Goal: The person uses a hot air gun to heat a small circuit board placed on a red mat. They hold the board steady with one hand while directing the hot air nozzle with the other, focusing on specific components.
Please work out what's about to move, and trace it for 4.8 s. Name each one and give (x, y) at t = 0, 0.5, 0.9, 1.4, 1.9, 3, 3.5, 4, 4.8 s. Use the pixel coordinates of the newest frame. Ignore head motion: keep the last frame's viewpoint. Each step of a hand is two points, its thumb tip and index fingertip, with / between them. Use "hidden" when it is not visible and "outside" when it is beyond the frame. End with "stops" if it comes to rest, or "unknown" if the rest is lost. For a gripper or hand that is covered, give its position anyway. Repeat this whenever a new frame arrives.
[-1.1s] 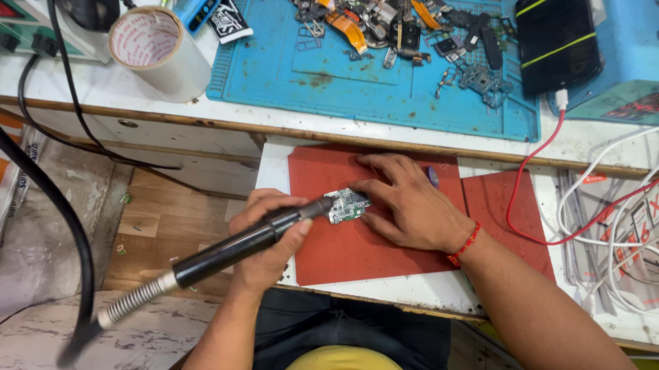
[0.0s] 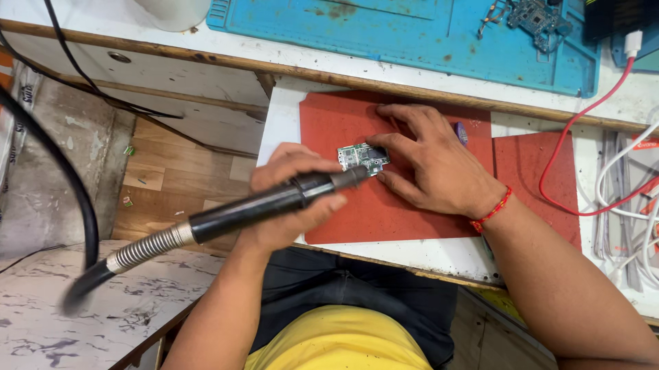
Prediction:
black hot air gun with metal spring: (247, 210) (260, 214) (238, 202) (236, 205) (233, 205) (252, 214) (239, 216) (236, 213) (223, 214)
left hand: (337, 190)/(326, 163) (348, 193)/(336, 163) (332, 173)/(317, 150) (331, 172)/(316, 147) (330, 172)/(316, 149) (337, 183)/(326, 157) (327, 175)/(313, 154) (321, 170)/(306, 148) (326, 175)/(310, 153)
right hand: (385, 177)/(373, 141) (382, 176)/(374, 136) (386, 167)/(376, 137) (384, 169)/(376, 138) (383, 170)/(376, 140) (377, 174)/(369, 133) (382, 168)/(373, 129) (379, 167)/(371, 124) (383, 168)/(377, 124)

